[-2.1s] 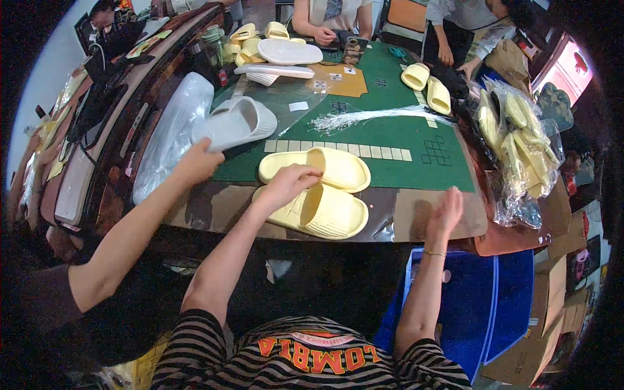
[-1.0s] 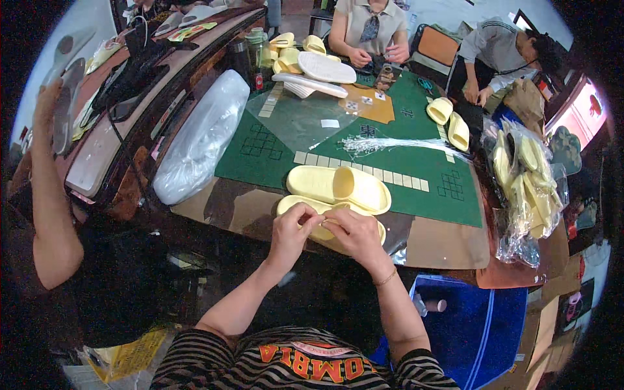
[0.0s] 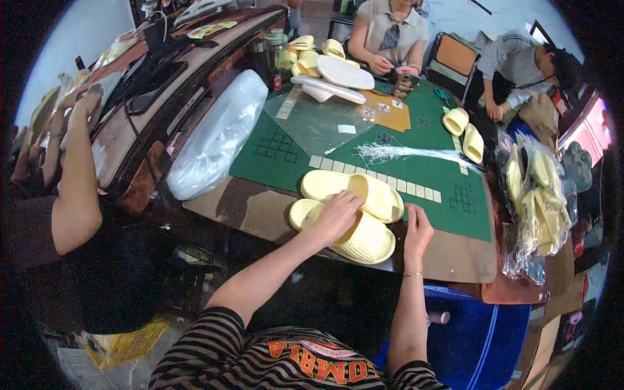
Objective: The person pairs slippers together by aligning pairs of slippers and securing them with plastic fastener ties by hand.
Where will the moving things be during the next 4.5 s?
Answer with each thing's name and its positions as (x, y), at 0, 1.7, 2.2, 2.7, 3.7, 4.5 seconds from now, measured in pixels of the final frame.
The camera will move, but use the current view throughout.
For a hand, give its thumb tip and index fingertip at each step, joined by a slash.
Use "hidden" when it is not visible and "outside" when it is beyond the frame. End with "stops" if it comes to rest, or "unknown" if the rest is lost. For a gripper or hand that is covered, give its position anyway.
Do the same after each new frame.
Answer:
yellow slipper: (343, 231) (279, 173) stops
yellow slipper: (353, 193) (268, 142) stops
yellow slipper: (473, 142) (473, 142) (471, 141) (484, 103) (403, 160) (357, 188)
yellow slipper: (455, 121) (455, 121) (455, 121) (463, 137) (392, 194) (361, 222)
left hand: (354, 215)/(360, 204) (419, 200)/(437, 211) (393, 227)/(401, 205) (394, 226)/(403, 205) (399, 202)/(392, 189) (390, 247)/(391, 230)
right hand: (413, 209)/(410, 206) (437, 185)/(429, 183) (471, 145)/(468, 150) (493, 121)/(493, 126) (437, 181)/(434, 181) (392, 226)/(371, 218)

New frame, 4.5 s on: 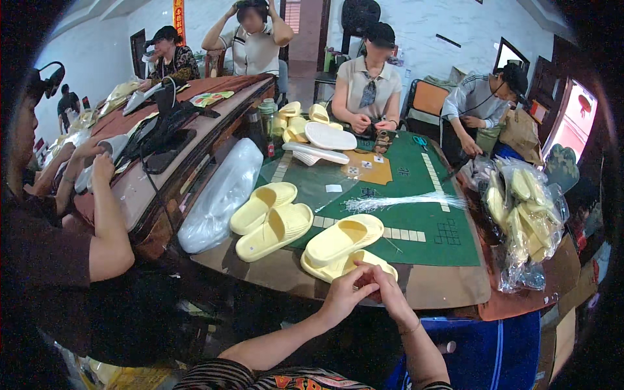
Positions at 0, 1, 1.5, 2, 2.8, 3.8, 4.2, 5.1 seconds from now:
yellow slipper: (343, 239) (343, 239) (362, 228) (359, 242) (352, 241) stops
yellow slipper: (349, 267) (349, 267) (348, 267) (341, 278) (335, 268) (345, 280) stops
thin plastic fastener tie: (372, 271) (366, 290) (379, 276) (391, 268) hidden (363, 268) (372, 274) (383, 257)
left hand: (376, 284)/(375, 270) (361, 281)/(360, 278) (332, 239)/(343, 234) (336, 250)/(341, 244) (328, 256)/(327, 253) (347, 268)/(349, 262) (362, 279)/(363, 272) (325, 222)/(328, 220)
right hand: (376, 266)/(358, 263) (377, 295)/(374, 293) (385, 278)/(381, 279) (379, 276)/(375, 277) (368, 279)/(369, 282) (382, 282)/(382, 279) (380, 281)/(381, 279) (435, 269)/(434, 272)

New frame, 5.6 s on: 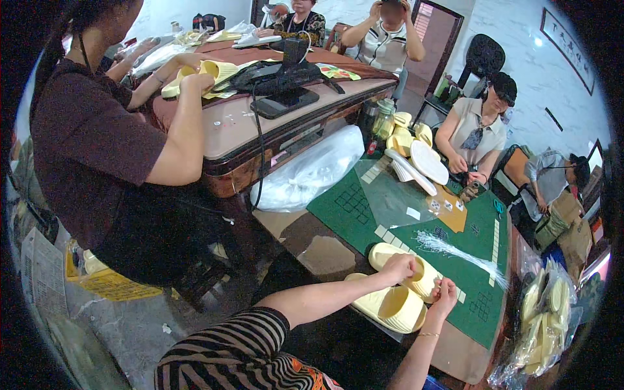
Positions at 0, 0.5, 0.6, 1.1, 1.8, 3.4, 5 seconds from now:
yellow slipper: (408, 269) (401, 270) (401, 272) (401, 269) (405, 271) (398, 270) (348, 197)
yellow slipper: (386, 303) (386, 303) (386, 303) (386, 303) (386, 303) (386, 303) (352, 233)
thin plastic fastener tie: (429, 277) (429, 274) (430, 278) (430, 276) (437, 280) (387, 286) hidden
left hand: (411, 272)/(411, 269) (413, 268)/(413, 267) (412, 268)/(412, 269) (413, 265)/(412, 266) (416, 278)/(416, 277) (382, 288)/(381, 282) (402, 195)/(402, 187)
right hand: (447, 280)/(445, 281) (435, 279)/(432, 277) (432, 282)/(429, 279) (429, 281)/(425, 279) (448, 282)/(445, 284) (391, 296)/(392, 292) (432, 313)/(431, 316)

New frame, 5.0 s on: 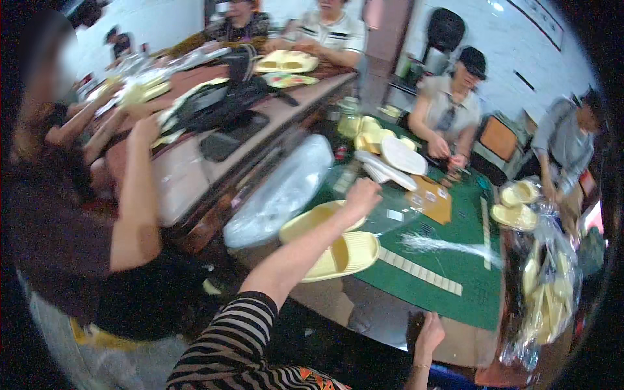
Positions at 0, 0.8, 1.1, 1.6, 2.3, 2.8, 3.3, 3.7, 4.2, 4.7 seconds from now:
yellow slipper: (320, 220) (349, 222) (349, 222) (349, 222) (349, 222) hidden hidden hidden hidden hidden
yellow slipper: (331, 256) (349, 258) (349, 258) (349, 258) (349, 258) hidden hidden hidden hidden hidden
white slipper: (404, 156) (395, 143) (429, 144) (403, 255) (401, 309) (393, 290) (414, 250) (387, 261) (385, 266) (398, 275)
white slipper: (385, 171) (385, 171) (416, 204) (416, 323) (421, 323) (415, 324) (422, 323) (421, 315) (387, 318) (390, 318)
left hand: (378, 199)/(376, 191) (389, 143)/(389, 137) (428, 132)/(417, 122) (409, 238)/(401, 236) (367, 284)/(373, 276) (385, 274)/(392, 268) (397, 262)/(399, 250) (399, 289)/(399, 283) (349, 263)/(362, 267) (361, 272)/(365, 278)
right hand: (430, 312)/(430, 314) (418, 317)/(420, 320) (421, 313)/(421, 318) (430, 329)/(430, 330) (416, 313)/(417, 300) (433, 319)/(429, 321) (451, 313)/(440, 320) (438, 331)/(433, 335) (411, 339)/(413, 337) (420, 326)/(431, 324)

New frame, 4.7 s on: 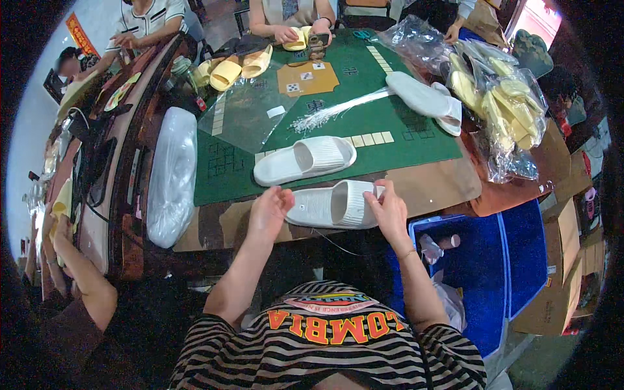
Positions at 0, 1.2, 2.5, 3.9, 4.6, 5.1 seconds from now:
white slipper: (305, 161) (305, 161) (305, 161) (305, 161) (305, 161) (287, 182)
white slipper: (334, 205) (300, 201) (305, 217) (305, 218) (303, 223) (303, 223)
thin plastic fastener tie: (333, 244) (338, 226) (366, 194) (307, 197) (359, 178) (313, 162)
left hand: (271, 184)/(279, 186) (321, 222)/(321, 218) (294, 203)/(288, 192) (263, 193)/(265, 195) (253, 181)/(250, 181) (286, 183)/(287, 175)
right hand: (367, 194)/(380, 185) (358, 227)/(358, 223) (378, 195)/(379, 191) (345, 202)/(344, 199) (387, 161)/(385, 165) (326, 161)/(323, 159)

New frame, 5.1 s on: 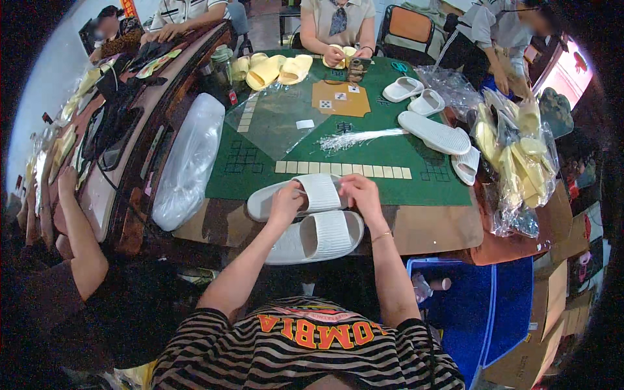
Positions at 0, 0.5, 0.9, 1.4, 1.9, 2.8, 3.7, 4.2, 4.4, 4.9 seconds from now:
white slipper: (302, 196) (295, 196) (299, 197) (297, 196) (298, 199) (243, 139) (243, 139) (243, 139) hidden hidden
white slipper: (310, 239) (310, 239) (310, 239) (310, 239) (312, 238) (244, 174) (248, 172) (248, 172) hidden hidden
white slipper: (434, 133) (434, 133) (434, 133) (434, 133) (434, 133) (434, 133) (418, 127) (313, 223) (311, 224) (304, 219)
white slipper: (466, 165) (466, 165) (466, 165) (466, 165) (466, 165) (466, 165) (420, 157) (367, 185) (366, 185) (368, 201)
thin plastic fastener tie: (331, 182) (330, 177) (337, 180) (351, 179) hidden hidden hidden hidden hidden hidden
left hand: (300, 196)/(303, 188) (309, 185)/(308, 185) (314, 183)/(310, 184) (311, 191)/(315, 187) (311, 222)/(309, 205) (280, 187)/(281, 164) (301, 200)/(300, 182) (317, 217)/(317, 212) (325, 230)/(315, 213) (316, 224)/(310, 211)
right hand: (344, 184)/(342, 181) (335, 187)/(334, 185) (340, 188)/(335, 188) (354, 182)/(351, 170) (446, 206)/(449, 196) (451, 183)/(443, 182) (454, 158)/(457, 150) (379, 235)/(372, 233) (381, 200)/(390, 180) (385, 192)/(384, 186)

